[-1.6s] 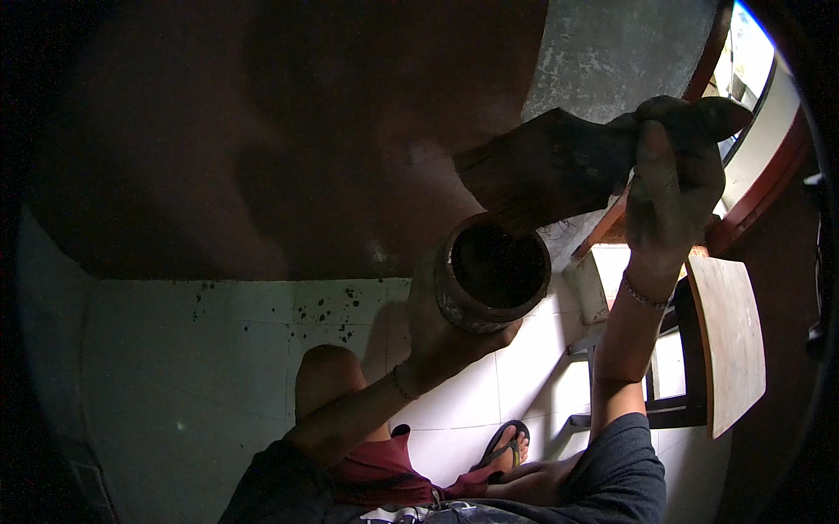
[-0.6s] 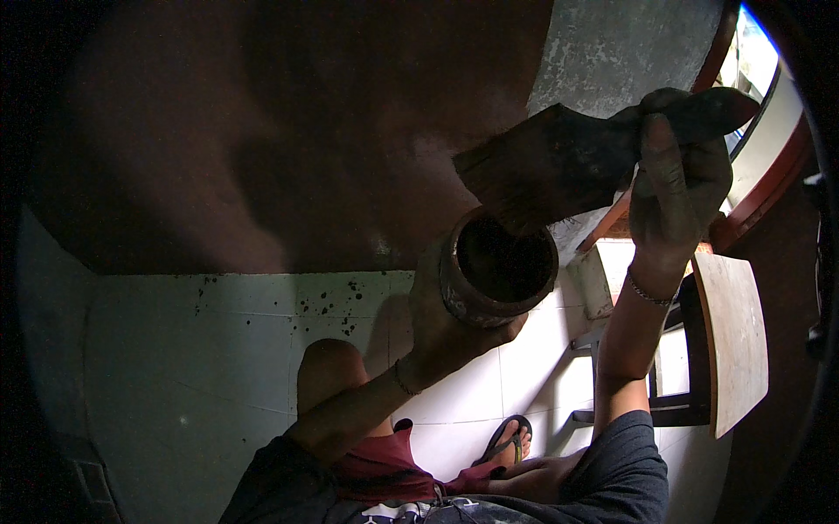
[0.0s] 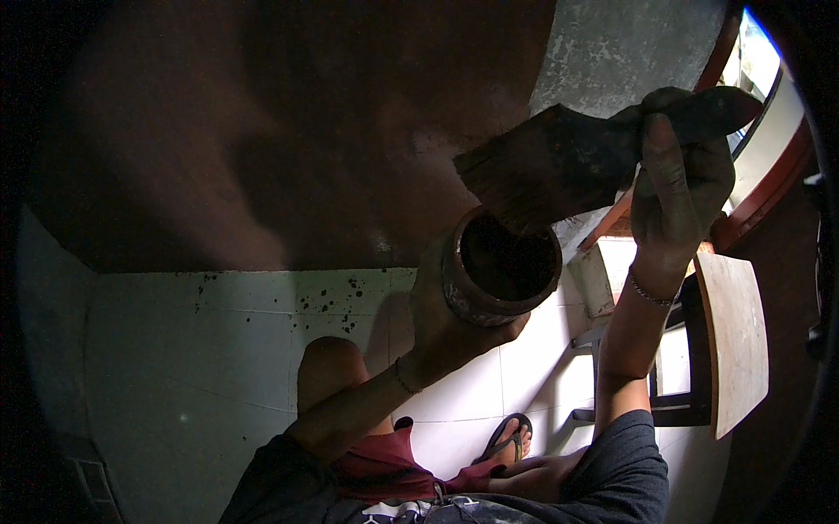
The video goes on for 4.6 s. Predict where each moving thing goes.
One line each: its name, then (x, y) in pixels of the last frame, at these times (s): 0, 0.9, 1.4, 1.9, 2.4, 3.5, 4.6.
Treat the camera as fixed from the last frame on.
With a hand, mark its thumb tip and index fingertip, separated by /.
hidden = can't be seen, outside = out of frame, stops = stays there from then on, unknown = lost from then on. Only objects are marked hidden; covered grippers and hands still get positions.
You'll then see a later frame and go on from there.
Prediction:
wide paintbrush: (596, 152) (593, 156) (591, 155) (588, 157) (588, 158) (579, 161) (537, 163)
paint-stained tub: (501, 267) (502, 267) (502, 267) (503, 266) (503, 265) (499, 264) (470, 227)
right hand: (652, 133)/(650, 96) (644, 132)/(646, 96) (637, 132)/(653, 101) (634, 132)/(648, 101) (638, 138)/(645, 103) (623, 132)/(640, 105) (603, 139)/(591, 141)

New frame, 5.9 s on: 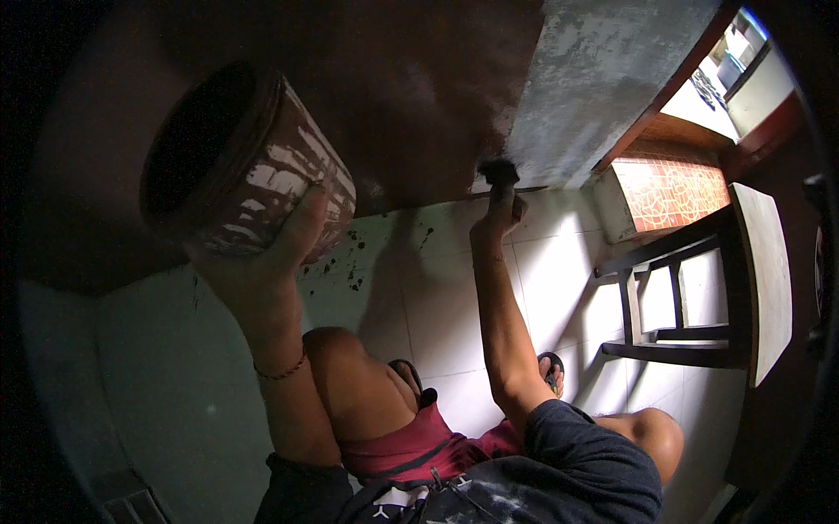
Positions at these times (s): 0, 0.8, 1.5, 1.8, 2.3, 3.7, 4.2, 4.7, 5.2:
wide paintbrush: (502, 187) (503, 204) (504, 205) (504, 202) (495, 201) (482, 209) (478, 198) (487, 208) (491, 169)
paint-stained tub: (249, 168) (265, 158) (266, 157) (265, 157) (267, 160) (257, 170) stops
left hand: (315, 197)/(228, 162) (360, 208)/(281, 169) (370, 228)/(270, 157) (393, 235)/(296, 179) (386, 249)/(277, 174) (384, 243)/(300, 180) (381, 254)/(288, 180) (394, 255)/(304, 194) (391, 263)/(294, 197)
right hand: (513, 184)/(512, 186) (513, 199)/(511, 204) (507, 202)/(506, 208) (504, 203)/(503, 206) (497, 204)/(499, 205) (490, 206)/(490, 206) (484, 202)/(485, 201) (492, 205)/(492, 207) (497, 174)/(493, 172)

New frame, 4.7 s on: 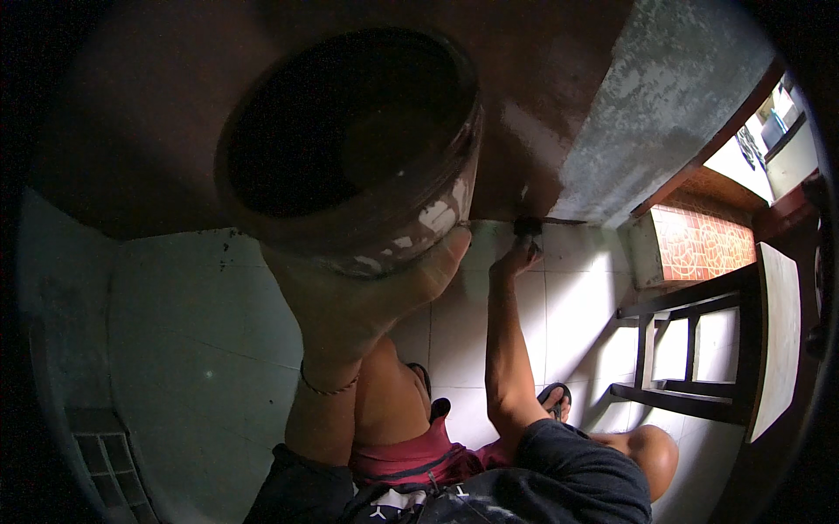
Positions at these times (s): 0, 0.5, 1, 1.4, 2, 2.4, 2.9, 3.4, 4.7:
wide paintbrush: (527, 233) (539, 196) (544, 193) (550, 196) (551, 224) (562, 211) (569, 229) (555, 224) (619, 174)
paint-stained tub: (350, 151) (354, 152) (355, 150) (361, 148) (371, 151) (365, 154) (362, 157) (372, 155) (358, 163)
left hand: (463, 253)/(388, 180) (460, 259)/(379, 180) (470, 260)/(395, 185) (462, 251)/(386, 170) (446, 245)/(369, 162) (425, 236)/(359, 169) (421, 243)/(351, 173) (431, 241)/(352, 166) (433, 265)/(363, 180)
right hand: (532, 231)/(532, 232) (544, 201)/(541, 199) (544, 213)/(538, 211) (554, 212)/(552, 210) (558, 225)/(558, 228) (574, 217)/(570, 216) (571, 230)/(568, 233) (563, 232)/(562, 234) (627, 202)/(623, 196)

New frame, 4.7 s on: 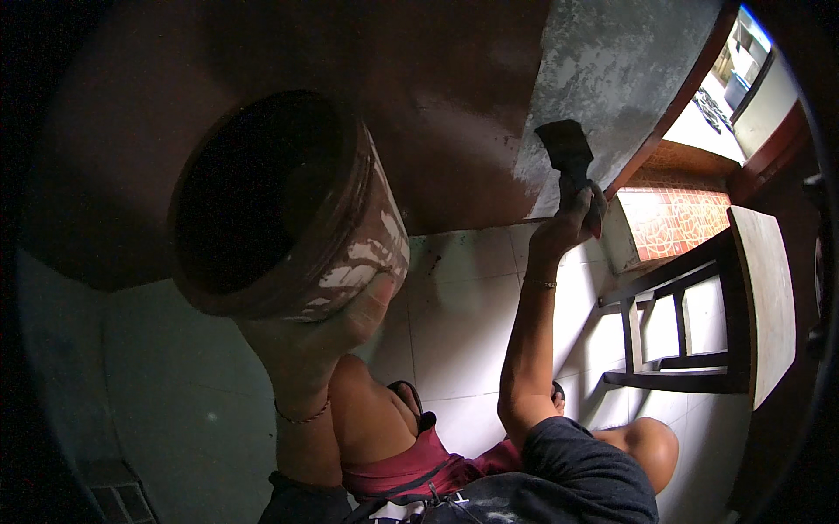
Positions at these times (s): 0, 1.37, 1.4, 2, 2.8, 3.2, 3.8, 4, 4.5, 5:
wide paintbrush: (573, 165) (532, 199) (535, 192) (531, 229) (544, 205) (619, 53) (572, 119) (637, 22) (556, 167) (562, 123)
paint-stained tub: (290, 206) (306, 200) (306, 202) (301, 203) (306, 200) (314, 195) (330, 187) (332, 188) (323, 192) (330, 194)
left hand: (373, 289)/(297, 221) (390, 276)/(289, 196) (389, 275)/(289, 196) (385, 279)/(290, 210) (402, 282)/(292, 186) (395, 271)/(293, 189) (409, 259)/(294, 180) (406, 261)/(297, 188) (401, 257)/(282, 171) (419, 262)/(306, 162)
right hand: (585, 191)/(581, 186) (549, 201)/(549, 200) (547, 196)/(548, 194) (538, 239)/(540, 240) (552, 213)/(551, 212) (620, 97)/(629, 87) (596, 135)/(593, 130) (651, 35)/(661, 43) (564, 182)/(557, 171) (568, 147)/(561, 132)

